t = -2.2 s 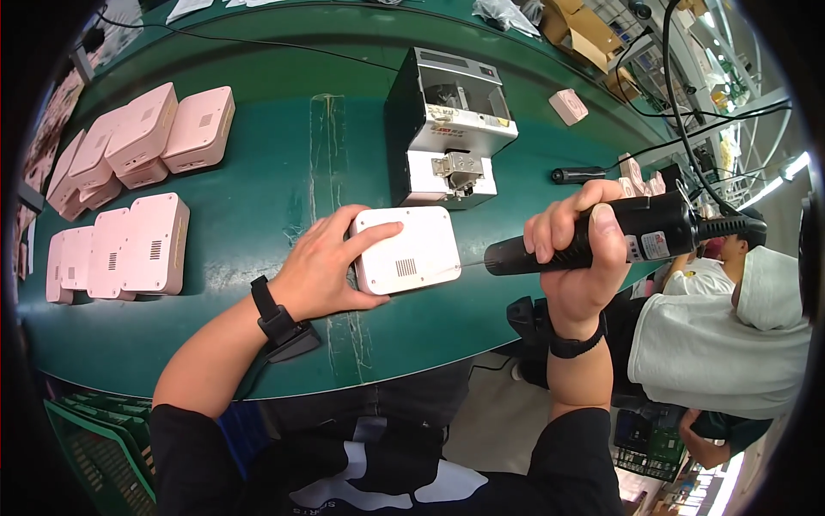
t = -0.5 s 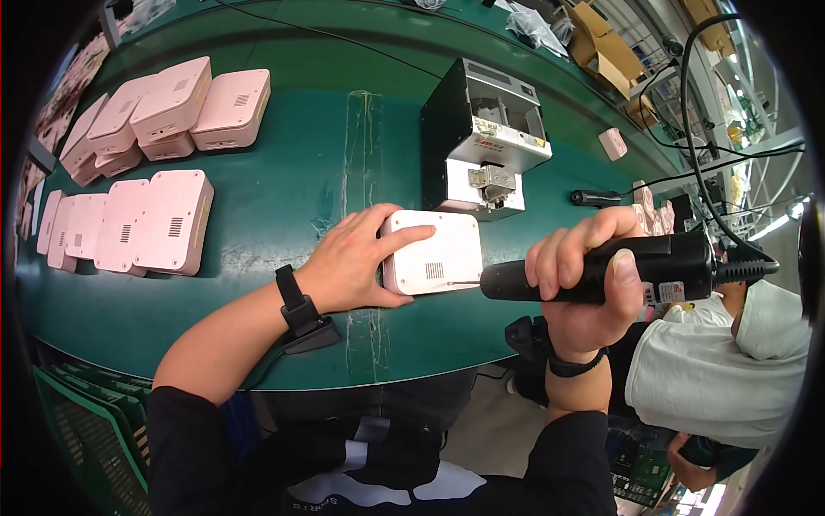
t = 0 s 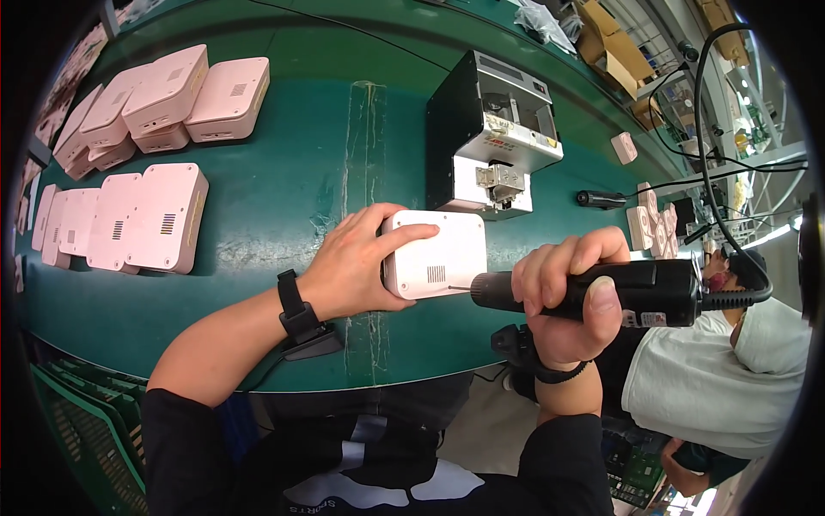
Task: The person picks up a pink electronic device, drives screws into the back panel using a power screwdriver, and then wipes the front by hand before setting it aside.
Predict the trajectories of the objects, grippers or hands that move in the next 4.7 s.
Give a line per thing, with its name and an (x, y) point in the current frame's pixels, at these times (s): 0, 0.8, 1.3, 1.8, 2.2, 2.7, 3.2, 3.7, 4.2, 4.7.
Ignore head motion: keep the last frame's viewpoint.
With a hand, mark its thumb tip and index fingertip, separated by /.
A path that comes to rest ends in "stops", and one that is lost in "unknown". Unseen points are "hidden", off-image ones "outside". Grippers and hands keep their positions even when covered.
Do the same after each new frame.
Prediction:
black power screwdriver: (590, 292) (613, 225) (533, 316) (447, 346) (457, 320) (600, 264) (602, 265) (604, 275) (602, 271) (602, 268)
pink electronic device: (436, 254) (416, 264) (399, 261) (390, 259) (384, 262) (419, 306) outside stops
pink electronic device: (169, 217) (169, 217) (169, 217) (169, 217) (169, 217) (169, 217) (169, 217) (169, 217) (169, 217) (282, 245)
left hand: (401, 294)/(431, 231) (408, 300)/(432, 228) (413, 297)/(437, 229) (420, 296)/(445, 233) (413, 296)/(440, 233) (406, 312)/(437, 231) (320, 146)/(379, 166) (358, 126)/(353, 119) (336, 244)/(331, 189) (310, 290)/(307, 228)
right hand: (608, 288)/(580, 257) (646, 180)/(614, 173) (580, 358)/(554, 256) (430, 417)/(461, 306) (474, 343)/(475, 267) (616, 235)/(612, 231) (623, 241)/(615, 238) (622, 251)/(614, 248) stops

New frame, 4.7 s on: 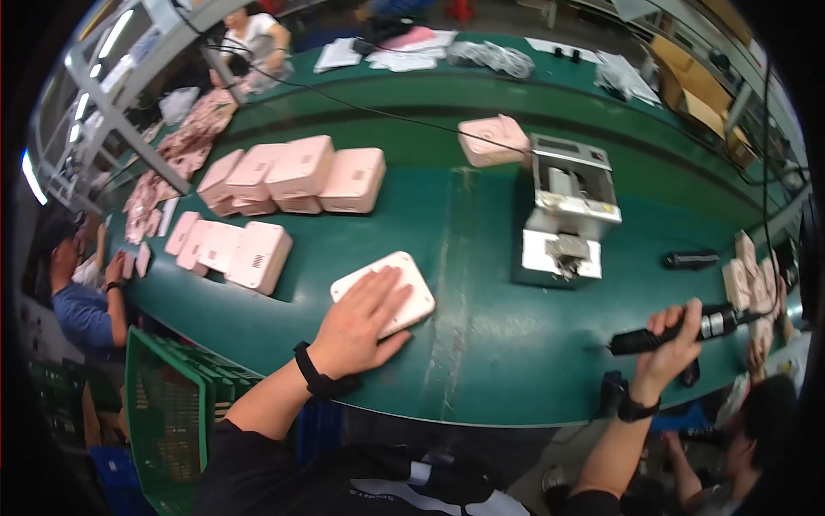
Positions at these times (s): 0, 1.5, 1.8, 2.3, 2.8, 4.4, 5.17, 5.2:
black power screwdriver: (673, 329) (649, 232) (649, 265) (634, 279) (654, 217) (649, 216) (535, 247) (534, 247)
pink electronic device: (384, 295) (506, 335) stops
left hand: (402, 333)/(403, 284) (477, 375)/(508, 318) (476, 370)/(507, 317) (479, 369)/(509, 316) (484, 369)/(511, 309) stops
right hand: (697, 303)/(683, 309) (658, 185)/(644, 194) (659, 225)/(647, 224) (638, 248)/(628, 247) (673, 178)/(660, 182) (662, 174)/(646, 177) (524, 227)/(525, 211) (521, 229)/(523, 214)

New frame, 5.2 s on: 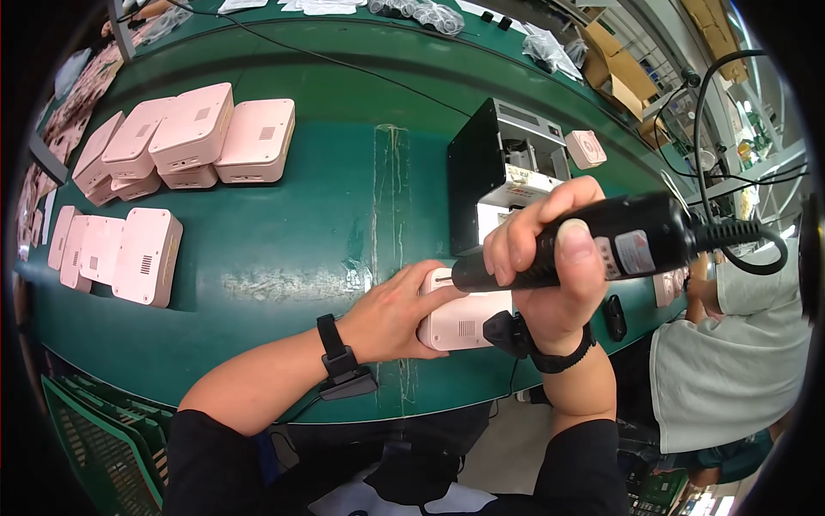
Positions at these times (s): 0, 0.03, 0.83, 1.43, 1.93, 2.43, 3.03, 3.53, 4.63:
black power screwdriver: (575, 248) (574, 248) (567, 259) (650, 226) (642, 277) (621, 295) (643, 242) (626, 305) (651, 255)
pink electronic device: (467, 310) (465, 309) (467, 309) (462, 291) stops
left hand: (441, 347)/(465, 289) (441, 347)/(464, 289) (441, 345)/(465, 293) (439, 334)/(459, 271) (435, 332)/(458, 267) (433, 334)/(455, 272) (435, 334)/(459, 271) stops
right hand: (577, 228)/(550, 202) (572, 230)/(547, 204) (573, 240)/(553, 219) (661, 189)/(648, 186) (663, 251)/(640, 241) (644, 279)/(619, 265) (670, 212)/(646, 200) (666, 286)/(633, 264) (686, 229)/(660, 213)

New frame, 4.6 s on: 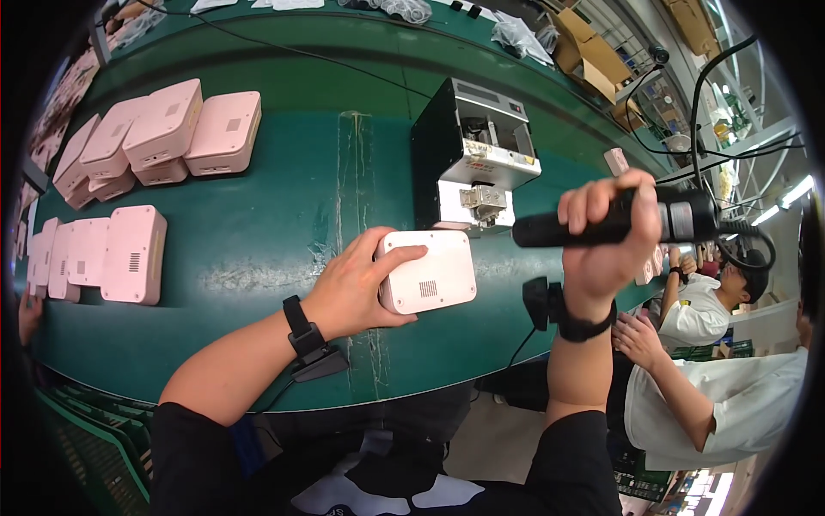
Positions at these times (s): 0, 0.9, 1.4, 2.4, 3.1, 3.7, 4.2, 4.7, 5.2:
black power screwdriver: (615, 222) (520, 308) (501, 330) (596, 294) (594, 298) (597, 290) (608, 263) (592, 184) (587, 219)
pink electronic device: (427, 271) (425, 273) (428, 272) (388, 195) (450, 94) stops
pink electronic device: (134, 254) (134, 254) (134, 254) (134, 254) (134, 254) (344, 298) (438, 285) stops
left hand: (407, 318)/(422, 253) (413, 314)/(425, 251) (418, 317)/(429, 254) (335, 185)/(381, 194) (350, 154)/(340, 150) (351, 358)/(382, 292) (406, 333)/(427, 259) (405, 333)/(431, 270) (404, 332)/(432, 272)
right hand: (650, 193)/(622, 179) (568, 328)/(536, 261) (510, 350)/(505, 283) (613, 276)/(603, 273) (612, 280)/(600, 278) (618, 270)/(606, 265) (626, 235)/(613, 236) (596, 142)/(580, 147) (595, 186)/(580, 188)

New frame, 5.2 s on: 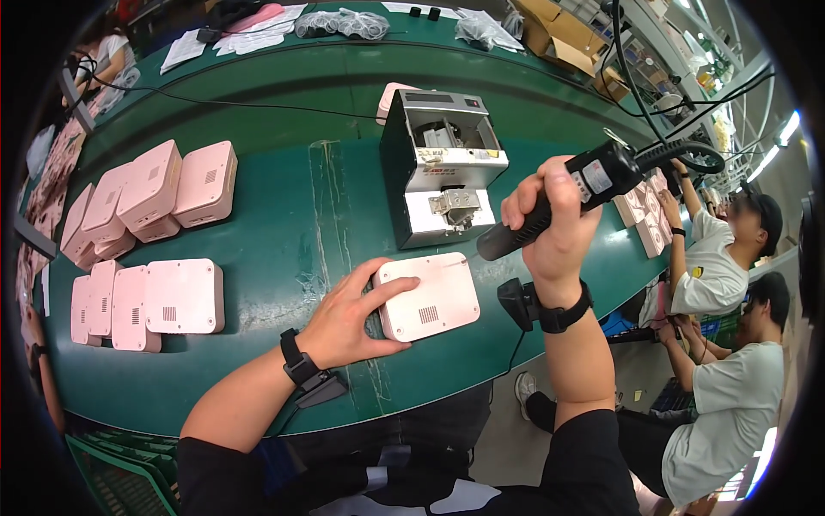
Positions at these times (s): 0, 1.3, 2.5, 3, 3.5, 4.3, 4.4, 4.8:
black power screwdriver: (561, 201) (550, 196) (558, 156) (549, 214) (511, 218) (555, 166) (583, 201) (613, 252)
pink electronic device: (427, 297) (423, 296) (454, 288) (453, 290) (454, 291) (437, 283) stops
left hand: (402, 345)/(417, 283) (402, 341)/(416, 279) (437, 330)/(452, 265) (439, 329)/(450, 269) (440, 331)/(451, 270) (426, 323)/(435, 262) stops
right hand: (561, 164)/(547, 170) (562, 153)/(534, 150) (550, 116)/(540, 119) (557, 173)/(525, 162) (525, 190)/(497, 183) (563, 128)/(542, 131) (588, 154)/(565, 155) (615, 222)/(603, 225)

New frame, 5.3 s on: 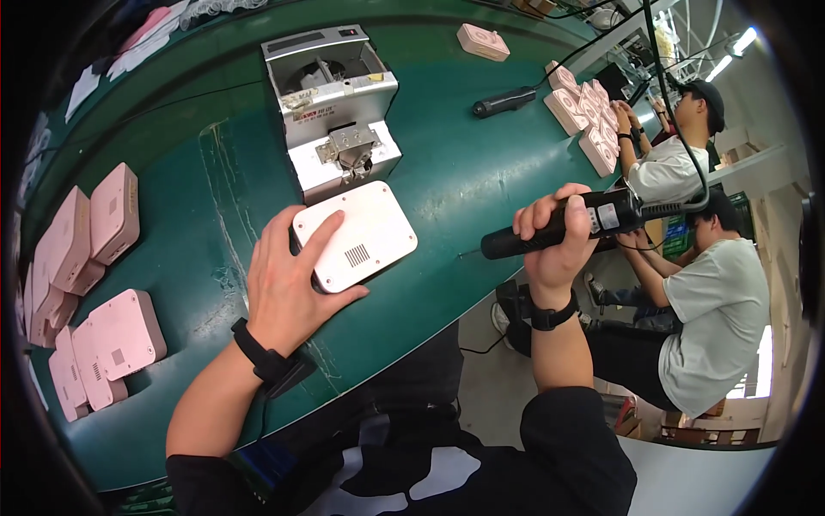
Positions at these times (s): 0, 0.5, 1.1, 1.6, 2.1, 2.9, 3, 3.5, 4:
black power screwdriver: (563, 224) (556, 281) (550, 295) (546, 300) (537, 300) (554, 183) (551, 180) (519, 173) (510, 168)
left hand: (349, 290)/(339, 218) (392, 322)/(375, 299) (381, 308)/(369, 295) (382, 309)/(368, 301) (390, 321)/(374, 313) (369, 299)/(322, 222) (362, 293)/(317, 219) (348, 295)/(327, 225) (356, 288)/(331, 222)
right hand: (577, 199)/(561, 189) (643, 272)/(589, 235) (650, 295)/(590, 246) (647, 304)/(586, 252) (625, 304)/(551, 252) (556, 149)/(538, 134) (560, 145)/(533, 131) (538, 139)/(506, 139) (521, 133)/(495, 134)

